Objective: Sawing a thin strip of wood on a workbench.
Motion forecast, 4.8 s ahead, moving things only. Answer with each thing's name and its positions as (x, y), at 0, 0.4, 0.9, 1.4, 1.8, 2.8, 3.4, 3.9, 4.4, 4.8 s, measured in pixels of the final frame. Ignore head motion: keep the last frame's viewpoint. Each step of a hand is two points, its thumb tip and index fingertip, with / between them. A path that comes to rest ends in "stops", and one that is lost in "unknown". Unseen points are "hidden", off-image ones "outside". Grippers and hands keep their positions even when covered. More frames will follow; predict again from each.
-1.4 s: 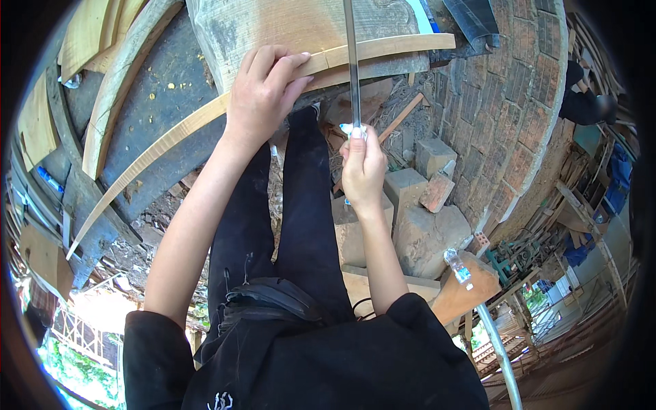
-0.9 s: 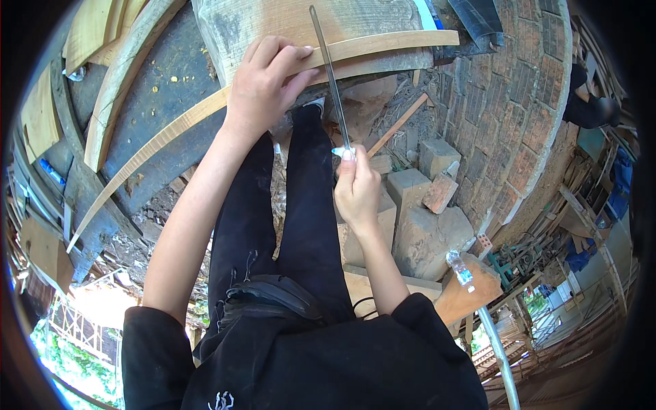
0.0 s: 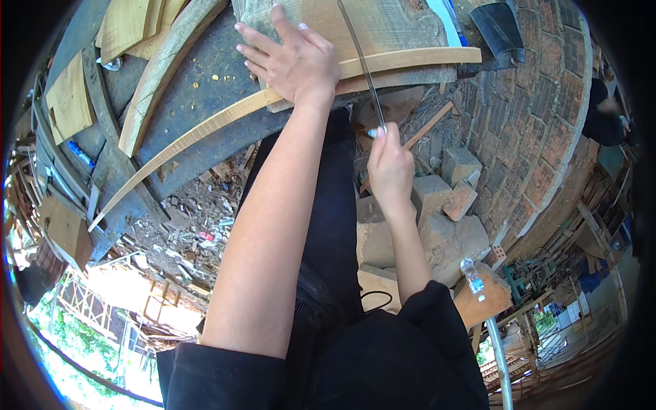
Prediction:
thin metal hand saw: (365, 67) (358, 54) (361, 99) (373, 115) (373, 117) (378, 94) (390, 103) (374, 89) (376, 106) (363, 73)
long thin wood strip: (266, 96) (268, 93) (268, 95) (267, 96) (264, 98) hidden (271, 91) (268, 92) (272, 113) (255, 82)
right hand: (381, 138)/(382, 138) (367, 132)/(372, 125) (370, 156)/(374, 150) (379, 170)/(381, 168) (380, 173)/(383, 170) (394, 153)/(393, 155) (386, 171)/(385, 171) (384, 143)/(384, 152) (384, 160)/(384, 167) (381, 133)/(384, 137)

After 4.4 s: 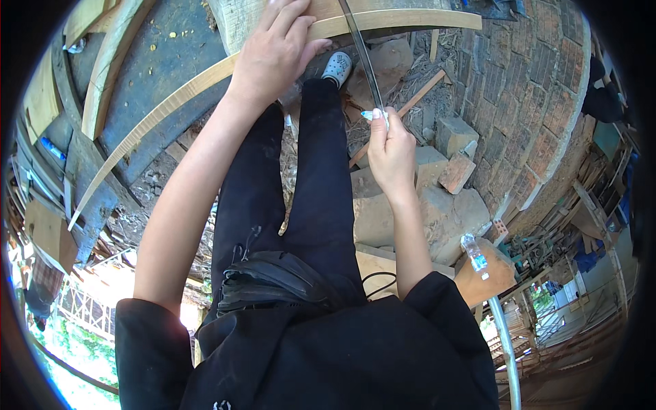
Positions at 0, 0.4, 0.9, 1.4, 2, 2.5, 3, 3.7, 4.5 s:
thin metal hand saw: (362, 51) (345, 15) (344, 30) (329, 25) outside outside (318, 22) outside outside
long thin wood strip: (238, 63) (216, 28) (214, 30) (215, 29) (219, 28) (210, 31) (203, 27) (206, 33) (225, 28)
left hand: (324, 45)/(312, 12) outside outside outside outside outside outside outside outside
right hand: (376, 112)/(376, 122) (370, 79)/(374, 87) (363, 98)/(365, 106) (349, 82)/(358, 90) (329, 45)/(339, 49) (334, 58)/(342, 64) (360, 92)/(370, 96) (337, 50)/(347, 54) (332, 48)/(341, 50)

